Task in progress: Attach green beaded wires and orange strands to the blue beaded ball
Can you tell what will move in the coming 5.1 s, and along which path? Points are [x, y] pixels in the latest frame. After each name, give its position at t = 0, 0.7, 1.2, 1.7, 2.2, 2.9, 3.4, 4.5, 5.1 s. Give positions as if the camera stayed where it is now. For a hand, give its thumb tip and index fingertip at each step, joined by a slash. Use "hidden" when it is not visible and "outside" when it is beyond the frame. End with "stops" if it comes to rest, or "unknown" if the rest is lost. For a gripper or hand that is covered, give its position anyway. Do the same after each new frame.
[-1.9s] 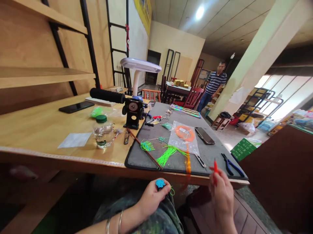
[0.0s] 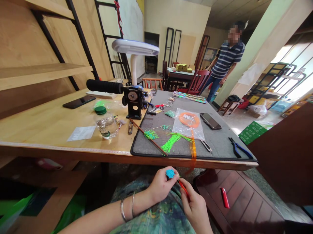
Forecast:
blue beaded ball: [170, 174] [171, 176] [172, 171] [177, 184] [173, 173] [171, 172] [172, 173] [175, 186] [174, 186]
orange pointed tool: [184, 189] [185, 188] [186, 188] [187, 186] [187, 187] [186, 187] [187, 188] [193, 203] [195, 204]
left hand: [180, 175]/[178, 179] [179, 176]/[177, 180] [183, 175]/[177, 180] [176, 182]/[181, 182] [182, 174]/[179, 179] [182, 174]/[178, 179] [184, 175]/[178, 180] [189, 198]/[189, 196] [186, 194]/[186, 195]
right hand: [181, 189]/[177, 180] [183, 188]/[179, 178] [186, 192]/[180, 181] [184, 188]/[180, 181] [184, 186]/[182, 183] [184, 188]/[181, 183] [184, 189]/[181, 184] [189, 203]/[184, 200] [192, 205]/[187, 204]

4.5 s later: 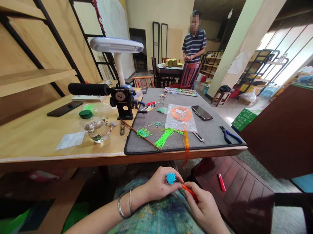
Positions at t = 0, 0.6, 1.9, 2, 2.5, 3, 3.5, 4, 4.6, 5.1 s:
blue beaded ball: [171, 178] [170, 178] [167, 171] [167, 171] [164, 166] [165, 167] [166, 169] [170, 173] [173, 178] [171, 180]
orange pointed tool: [189, 190] [191, 191] [216, 186] stops
blue-handled pliers: [229, 135] [229, 135] [229, 135] [229, 135] [229, 155] [187, 190] [188, 190] [189, 187] [195, 193] [238, 195]
left hand: [184, 187]/[184, 185] [181, 184]/[181, 184] [180, 175]/[177, 178] [179, 175]/[177, 178] [177, 171]/[176, 173] [177, 173]/[176, 174] [178, 175]/[177, 173] [178, 177]/[178, 179] [180, 181]/[182, 183] [181, 182]/[178, 187]
right hand: [185, 191]/[181, 190] [188, 192]/[184, 193] [233, 151]/[241, 145] [228, 137]/[240, 132] [219, 155]/[221, 152] [186, 194]/[184, 183] [183, 194]/[183, 190] [185, 190]/[183, 190] [189, 195]/[188, 193] [233, 194]/[238, 196]

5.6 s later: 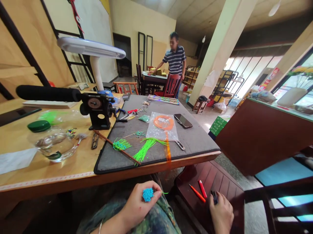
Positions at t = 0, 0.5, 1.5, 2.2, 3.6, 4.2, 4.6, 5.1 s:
blue beaded ball: [148, 194] [146, 188] [148, 187] [148, 188] [146, 187] [149, 185] [147, 186] [149, 188]
red lighter: [202, 189] [202, 189] [202, 189] [202, 189] [204, 188] [197, 186] [169, 195] [170, 196]
silver thread snips: [180, 145] [180, 145] [164, 189] [163, 189] [197, 197] stops
left hand: [162, 192]/[160, 197] [161, 185]/[158, 190] [159, 184]/[157, 188] [160, 186]/[160, 189] [161, 186]/[159, 190] [161, 186]/[160, 189] [162, 187]/[161, 191] [162, 189]/[161, 193]
right hand: [213, 192]/[215, 191] [180, 145]/[181, 143] [164, 194]/[163, 198] [166, 191]/[166, 201] [202, 185]/[202, 186] [196, 181]/[192, 185] [171, 182]/[167, 201] [170, 183]/[168, 201]

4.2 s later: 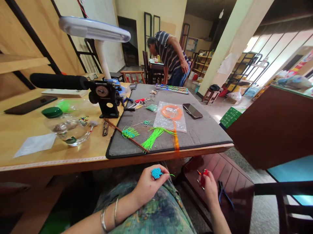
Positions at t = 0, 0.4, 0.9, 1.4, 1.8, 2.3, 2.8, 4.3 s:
red lighter: [204, 177] [176, 185] [177, 185] [176, 185] [177, 186] [176, 185] [182, 184] [203, 136]
right hand: [203, 172]/[199, 176] [178, 172]/[174, 189] [178, 173]/[175, 189] [178, 173]/[175, 187] [177, 173]/[175, 188] [177, 173]/[174, 188] [185, 172]/[176, 188] [182, 167]/[179, 163]

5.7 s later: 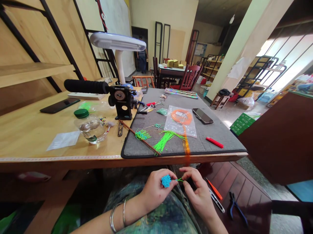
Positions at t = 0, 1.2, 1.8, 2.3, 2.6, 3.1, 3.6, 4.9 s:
blue beaded ball: [166, 181] [166, 181] [168, 183] [166, 180] [165, 180] [155, 175] [145, 170] [142, 176]
left hand: [177, 182]/[177, 182] [177, 184]/[178, 182] [177, 184]/[178, 184] [178, 186]/[177, 187] [174, 186]/[176, 186] [165, 174]/[164, 178] [155, 166]/[155, 170] [153, 172]/[153, 175]
right hand: [186, 180]/[185, 181] [184, 183]/[182, 186] [182, 184]/[180, 186] [181, 184]/[178, 184] [182, 186]/[179, 187] [179, 172]/[176, 174] [165, 154]/[164, 155] [150, 137]/[148, 140]

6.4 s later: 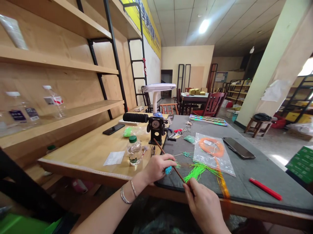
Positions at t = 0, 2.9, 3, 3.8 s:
blue beaded ball: [168, 170] [191, 192] [193, 199] outside
brown wooden stick: [170, 162] [190, 175] stops
single green strand: hidden [210, 196] [210, 197] outside
left hand: [170, 168]/[177, 167] [211, 209]/[203, 212] [213, 217]/[205, 220] outside
right hand: [187, 184]/[189, 192] outside outside outside

